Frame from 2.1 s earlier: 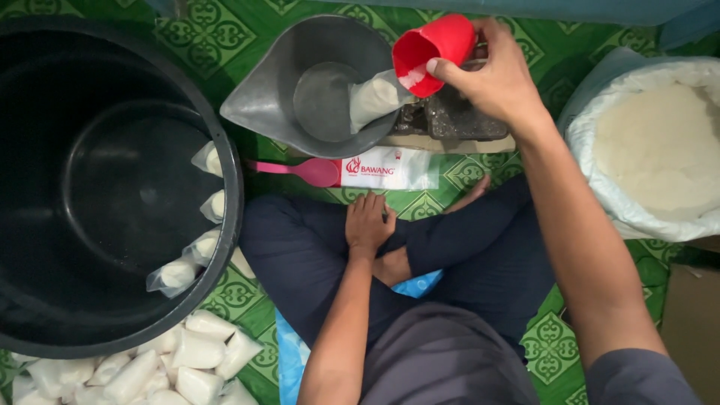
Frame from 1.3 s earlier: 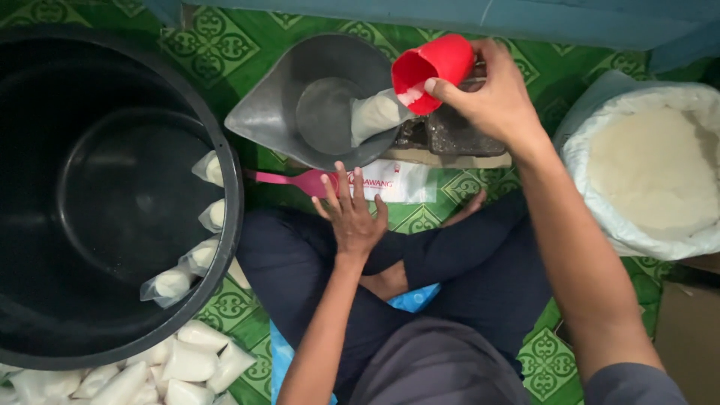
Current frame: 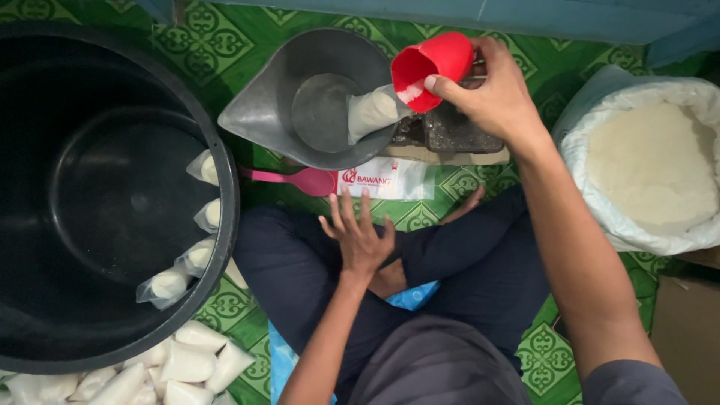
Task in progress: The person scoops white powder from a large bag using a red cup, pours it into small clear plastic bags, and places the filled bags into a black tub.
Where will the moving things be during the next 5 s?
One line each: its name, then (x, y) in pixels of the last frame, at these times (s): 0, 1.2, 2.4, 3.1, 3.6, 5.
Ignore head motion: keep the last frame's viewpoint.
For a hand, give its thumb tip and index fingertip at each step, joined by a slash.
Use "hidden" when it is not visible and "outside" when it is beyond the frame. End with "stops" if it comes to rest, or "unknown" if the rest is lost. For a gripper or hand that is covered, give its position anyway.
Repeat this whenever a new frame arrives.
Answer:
red plastic cup: (431, 69) (629, 138) (676, 149) (704, 140) (579, 86) (415, 72)
left hand: (386, 215)/(365, 191) (405, 229)/(396, 206) (406, 230)/(402, 219) (400, 233)/(396, 223) (398, 235)/(395, 218) (400, 233)/(397, 224)
right hand: (430, 79)/(457, 50) (639, 150)/(651, 129) (682, 157)/(687, 146) outside/(718, 147) (598, 85)/(602, 82) (403, 115)/(439, 42)

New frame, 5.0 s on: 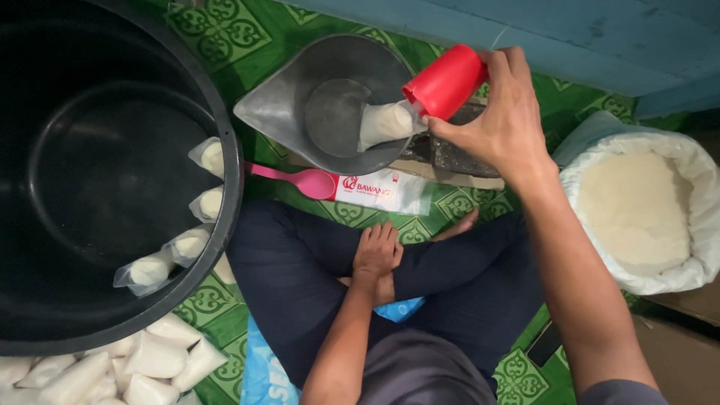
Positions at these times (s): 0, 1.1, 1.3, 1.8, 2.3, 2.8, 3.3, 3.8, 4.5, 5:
red plastic cup: (447, 82) (450, 86) (452, 84) (449, 85) (448, 85) (460, 85) (458, 88) (450, 88) (451, 88) (461, 88)
right hand: (428, 123)/(475, 57) (434, 121)/(481, 63) (438, 121)/(486, 64) (429, 125)/(480, 67) (430, 122)/(480, 67) (447, 116)/(498, 67) (442, 120)/(493, 70) (432, 123)/(486, 74) (432, 121)/(487, 73) (449, 113)/(497, 79)

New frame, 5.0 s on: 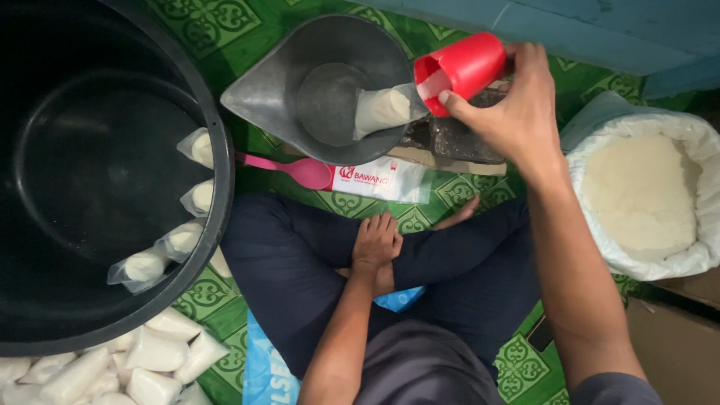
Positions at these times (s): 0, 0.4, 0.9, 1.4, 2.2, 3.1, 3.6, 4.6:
red plastic cup: (459, 71) (461, 71) (457, 72) (449, 76) (449, 75) (451, 76) (478, 87) (660, 190)
right hand: (446, 99)/(497, 60) (450, 96)/(499, 61) (449, 98)/(495, 60) (431, 107)/(484, 60) (433, 106)/(487, 61) (436, 106)/(489, 61) (484, 99)/(507, 83) (635, 204)/(703, 189)

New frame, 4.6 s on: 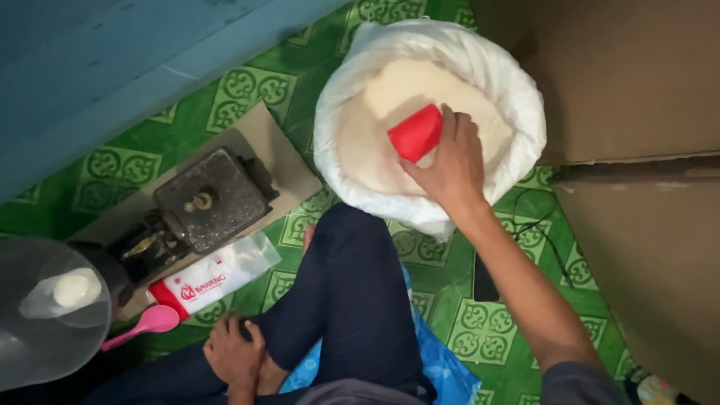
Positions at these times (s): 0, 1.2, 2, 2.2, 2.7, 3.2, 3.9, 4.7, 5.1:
small clear bag of white powder: (68, 291) (85, 276) (98, 264) (95, 266) outside outside outside outside outside
left hand: (246, 325)/(239, 314) (77, 326)/(49, 312) (48, 325)/(55, 321) (40, 338)/(55, 327) outside outside outside outside outside
right hand: (402, 164)/(445, 106) (51, 291)/(37, 250) (63, 265)/(74, 248) (56, 272)/(65, 261) outside outside outside outside outside

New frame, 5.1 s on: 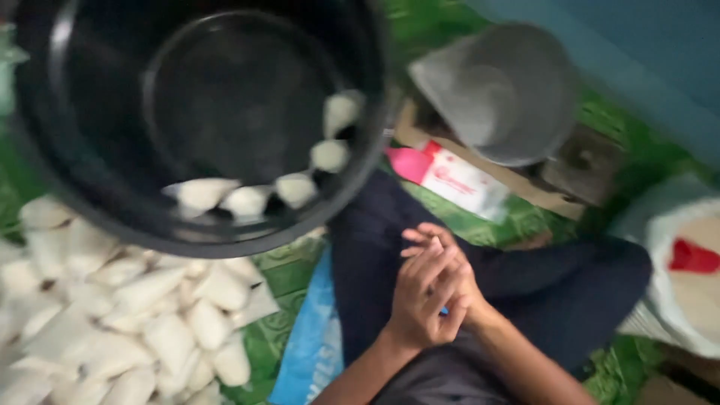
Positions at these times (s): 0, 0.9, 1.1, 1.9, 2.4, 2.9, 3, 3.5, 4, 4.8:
red plastic cup: (695, 256) (695, 256) (695, 256) (695, 256) (695, 256) (712, 259) (701, 255) outside (700, 231) outside
small clear plastic bag: hidden (498, 203) (520, 213) (522, 248) (603, 279) (649, 279) (638, 270) (599, 256) (591, 255) (600, 253)
left hand: (463, 300)/(465, 269) (467, 243)/(463, 227) (511, 266)/(521, 230) (542, 259)/(534, 252) (597, 281)/(614, 286) (640, 270)/(650, 273) (631, 256)/(647, 246) (623, 250)/(627, 213) (607, 246)/(618, 208) (622, 248)/(619, 207)
right hand: (438, 252)/(423, 228) (512, 213)/(517, 213) (537, 237)/(534, 223) (516, 277)/(536, 254) (612, 278)/(609, 280) outside (713, 271)/outside outside (690, 250)/outside outside

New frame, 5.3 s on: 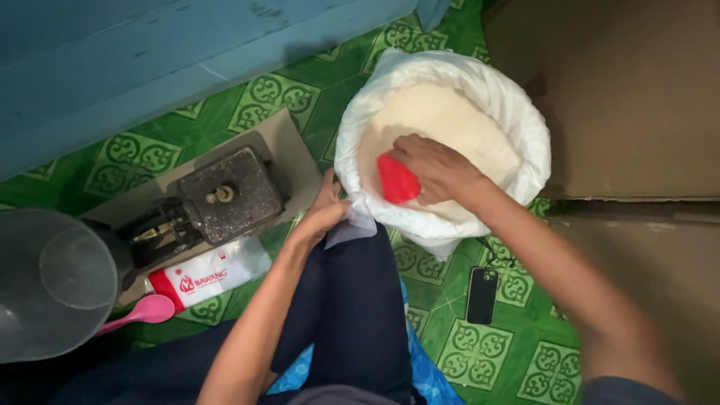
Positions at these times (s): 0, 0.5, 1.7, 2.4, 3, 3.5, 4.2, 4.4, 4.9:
red plastic cup: (398, 179) (458, 157) (499, 164) (499, 164) (499, 164) (465, 154) (518, 144) (522, 143) (523, 135)
small clear plastic bag: (353, 222) (349, 219) (417, 190) (404, 158) (412, 160) (413, 161) (420, 155) (432, 153) (436, 150)
left hand: (359, 206)/(333, 167) (336, 221)/(314, 159) (389, 217)/(414, 196) (403, 177)/(403, 154) (394, 167)/(403, 143) (397, 170)/(400, 144) (406, 162)/(409, 138) (414, 164)/(421, 137) (434, 162)/(434, 137)
right hand: (405, 209)/(390, 160) (441, 182)/(478, 139) (435, 176)/(435, 174) (422, 152)/(422, 136) (480, 123)/(471, 127) (436, 179)/(473, 147) (484, 146)/(521, 144) (477, 141)/(518, 139) (449, 140)/(520, 125)

